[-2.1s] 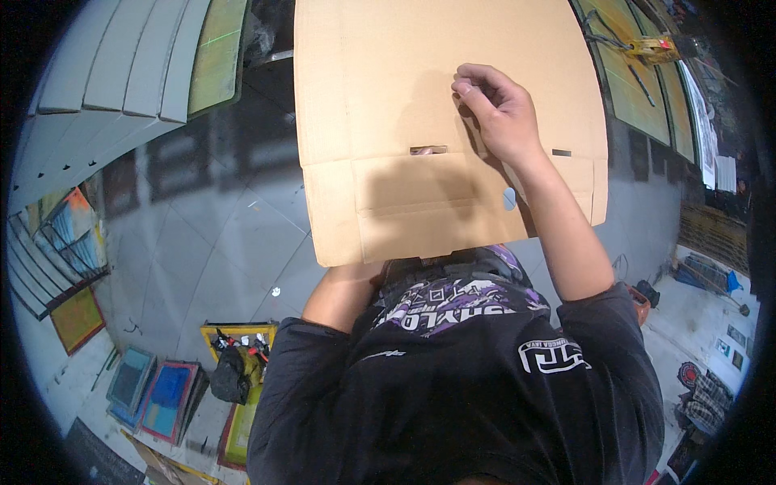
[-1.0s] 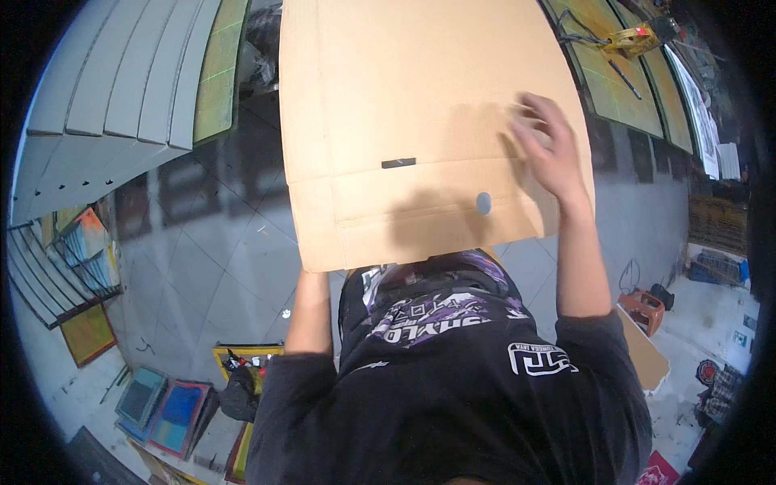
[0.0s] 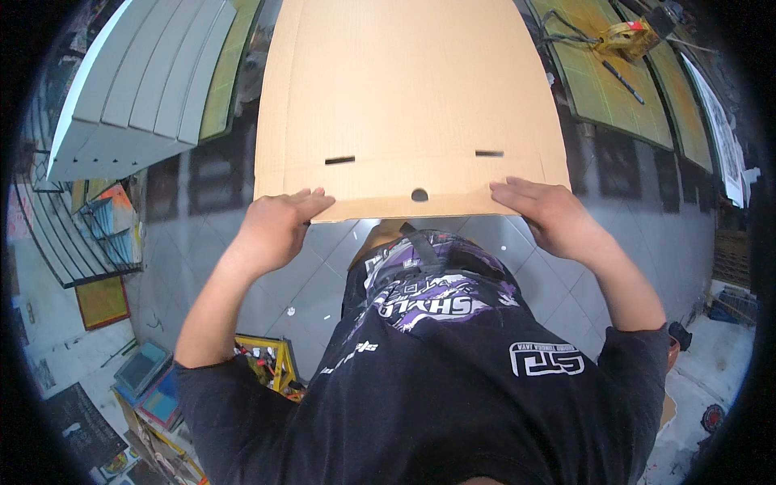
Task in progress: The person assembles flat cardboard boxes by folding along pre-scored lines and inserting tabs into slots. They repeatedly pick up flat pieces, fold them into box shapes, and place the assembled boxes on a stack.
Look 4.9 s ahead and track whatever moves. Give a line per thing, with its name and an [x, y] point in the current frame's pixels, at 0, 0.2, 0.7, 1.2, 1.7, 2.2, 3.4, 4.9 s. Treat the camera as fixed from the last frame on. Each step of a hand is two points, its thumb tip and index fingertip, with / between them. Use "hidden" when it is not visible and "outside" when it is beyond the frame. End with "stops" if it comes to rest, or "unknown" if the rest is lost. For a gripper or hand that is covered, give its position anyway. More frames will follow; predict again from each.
brown and white cardboard box blank: [410, 107] [398, 77] [393, 55] [391, 102] [395, 102] [397, 43] [398, 53] [392, 109]
left hand: [301, 220]/[327, 196] [298, 190]/[321, 174] [311, 137]/[318, 143] [271, 254]/[264, 190] [267, 180]/[267, 157] [258, 144]/[262, 121] [310, 115]/[281, 87] [259, 155]/[262, 151]
right hand: [526, 214]/[498, 192] [529, 176]/[508, 169] [511, 126]/[497, 131] [536, 226]/[519, 189] [564, 178]/[559, 157] [592, 156]/[571, 127] [520, 105]/[530, 111] [571, 154]/[567, 150]

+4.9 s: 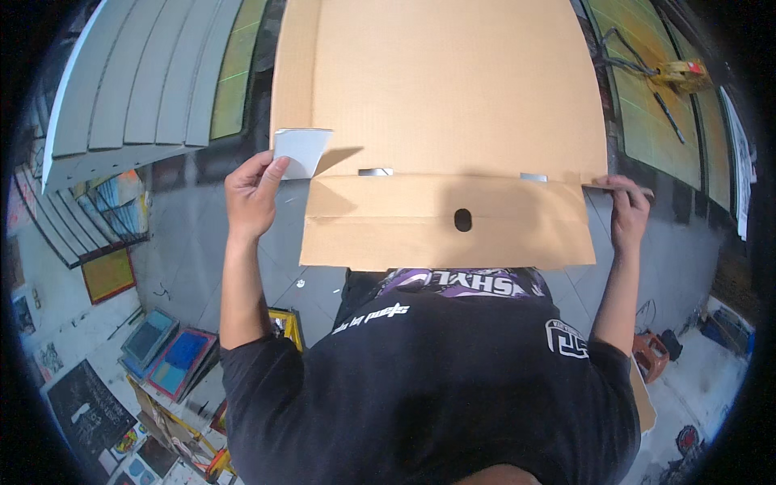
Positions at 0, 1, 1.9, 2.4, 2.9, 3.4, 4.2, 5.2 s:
brown and white cardboard box blank: [439, 121] [443, 131] [447, 111] [442, 78] [463, 65] [466, 62] [470, 65] [467, 75]
left hand: [282, 162]/[285, 156] [343, 189]/[350, 175] [340, 202]/[343, 183] [351, 127]/[335, 99] [303, 134]/[300, 108] [307, 149]/[306, 117] [378, 143]/[318, 107] [377, 166]/[321, 116]
right hand: [609, 190]/[606, 183] [562, 200]/[562, 187] [584, 207]/[582, 187] [589, 149]/[588, 128] [618, 146]/[634, 120] [606, 131]/[623, 109] [584, 143]/[617, 114] [563, 150]/[612, 106]

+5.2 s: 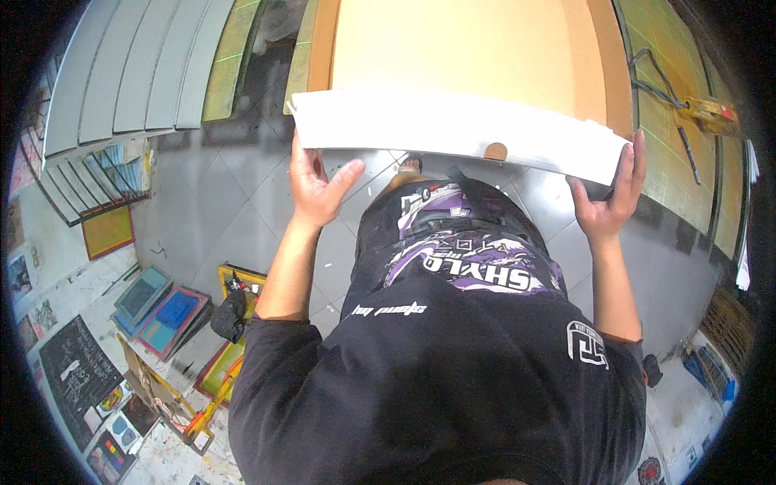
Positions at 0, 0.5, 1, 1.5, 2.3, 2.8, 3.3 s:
brown and white cardboard box blank: [470, 79] [469, 83] [475, 89] [467, 94] [466, 100] [457, 90] [470, 78]
left hand: [364, 166]/[311, 107] [378, 153]/[336, 107] [371, 153]/[351, 103] [396, 160]/[367, 119] [401, 141]/[415, 90] [319, 170]/[254, 102] [385, 149]/[384, 133]
right hand: [567, 172]/[630, 138] [564, 174]/[607, 138] [570, 178]/[593, 143] [500, 166]/[480, 129] [497, 162]/[490, 115] [499, 165]/[495, 128] [504, 168]/[502, 133]

